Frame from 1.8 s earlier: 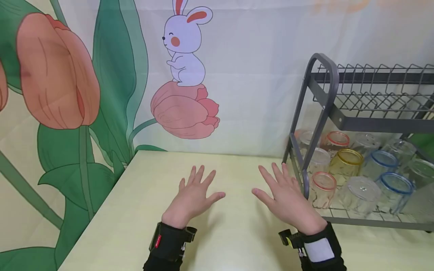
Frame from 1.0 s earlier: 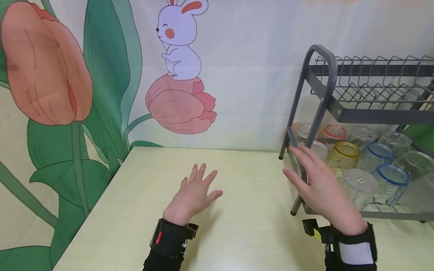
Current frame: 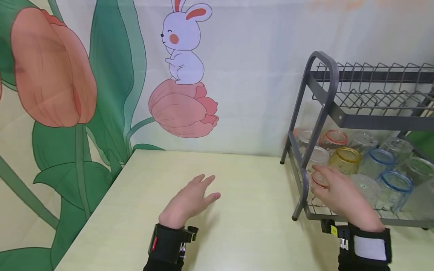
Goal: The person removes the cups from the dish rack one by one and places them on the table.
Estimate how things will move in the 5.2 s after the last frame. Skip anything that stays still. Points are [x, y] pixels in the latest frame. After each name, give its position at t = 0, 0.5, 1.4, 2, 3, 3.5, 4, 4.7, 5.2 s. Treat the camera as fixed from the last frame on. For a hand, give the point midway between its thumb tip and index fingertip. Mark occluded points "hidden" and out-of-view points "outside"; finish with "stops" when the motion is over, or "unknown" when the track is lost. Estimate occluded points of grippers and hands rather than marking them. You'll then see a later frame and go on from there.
small pink glass cup: [319, 187] [319, 187] [323, 175] [277, 169] [265, 170] [265, 171] [250, 167] [223, 160] [207, 159]
left hand: [213, 180] [224, 177] [237, 171] [247, 169] [245, 166] [248, 166] [233, 162] [212, 155] [200, 153]
right hand: [296, 170] [297, 172] [307, 166] [276, 162] [264, 161] [263, 162] [288, 160] [326, 161] [341, 166]

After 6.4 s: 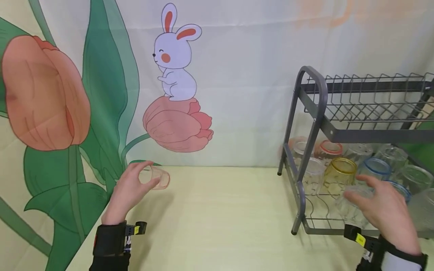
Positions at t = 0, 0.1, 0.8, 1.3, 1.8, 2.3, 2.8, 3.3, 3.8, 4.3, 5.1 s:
small pink glass cup: [155, 178] [151, 179] [143, 189] [144, 193] [139, 191] stops
clear faceted glass cup: [353, 204] [353, 204] [350, 201] [350, 201] [353, 201] [358, 204] [367, 199] [351, 190] [321, 183] [289, 183] [267, 183]
left hand: [158, 167] [154, 169] [150, 174] [153, 177] [155, 176] [154, 176] [165, 181] [184, 179] [196, 176] [219, 179] [235, 182]
right hand: [332, 178] [330, 180] [329, 184] [327, 184] [328, 185] [342, 185] [344, 180] [342, 176] [320, 174] [292, 173] [272, 172]

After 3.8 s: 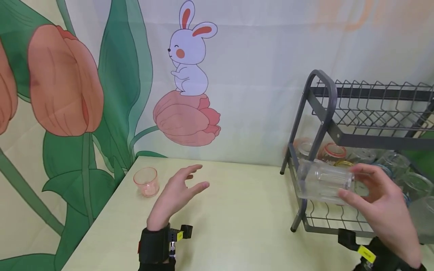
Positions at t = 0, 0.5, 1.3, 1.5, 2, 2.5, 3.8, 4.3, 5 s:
clear faceted glass cup: [325, 182] [294, 180] [274, 180] [272, 179] [271, 180] [264, 183] [235, 182] [214, 186] [189, 185]
blue glass cup: [393, 193] [393, 193] [393, 193] [393, 193] [393, 193] [393, 193] [393, 193] [393, 193] [382, 199]
left hand: [203, 170] [225, 174] [242, 177] [242, 176] [244, 178] [241, 179] [226, 177] [209, 178] [190, 176]
right hand: [323, 175] [297, 172] [278, 170] [275, 170] [271, 170] [266, 173] [324, 177] [332, 178] [365, 185]

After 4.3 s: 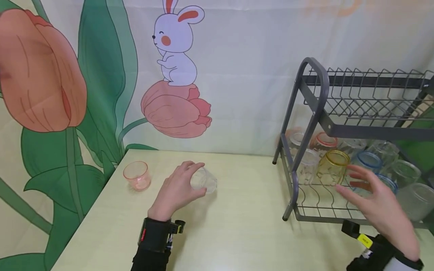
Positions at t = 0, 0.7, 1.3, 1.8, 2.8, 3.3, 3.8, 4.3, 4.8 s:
clear faceted glass cup: [203, 181] [178, 180] [166, 176] [164, 176] [161, 179] stops
blue glass cup: [385, 187] [370, 193] [368, 192] [369, 192] [362, 191] [374, 190] [364, 180] [351, 180] hidden
left hand: [201, 171] [182, 170] [171, 163] [171, 161] [171, 160] [178, 158] [199, 160] [224, 163] [238, 165]
right hand: [323, 169] [355, 175] [353, 173] [350, 173] [344, 172] [359, 172] [349, 165] [323, 163] [285, 165]

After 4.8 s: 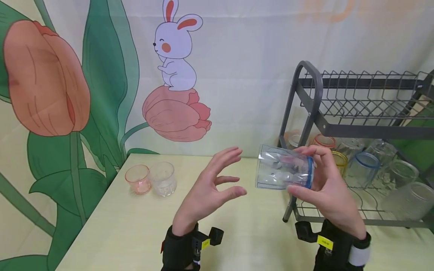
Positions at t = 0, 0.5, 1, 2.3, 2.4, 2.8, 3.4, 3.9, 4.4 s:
blue glass cup: [285, 168] [263, 173] [255, 173] [249, 173] [241, 170] [203, 167] [193, 173] [189, 177] [189, 177]
left hand: [236, 166] [241, 167] [238, 169] [234, 167] [228, 165] [201, 160] [197, 164] stops
right hand: [283, 165] [263, 168] [255, 167] [387, 175] [384, 172] [396, 179] [389, 183] [389, 181] [385, 184]

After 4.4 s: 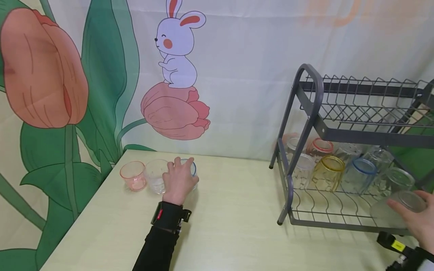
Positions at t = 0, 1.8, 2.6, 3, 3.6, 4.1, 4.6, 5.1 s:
tall textured frosted glass: [397, 210] [386, 188] [327, 174] [306, 171] [269, 170] [258, 172] [260, 174] [260, 175]
left hand: [193, 164] [208, 159] [224, 162] [235, 169] [238, 169] stops
right hand: [381, 191] [379, 176] [328, 165] [307, 162] [272, 160] [262, 160] stops

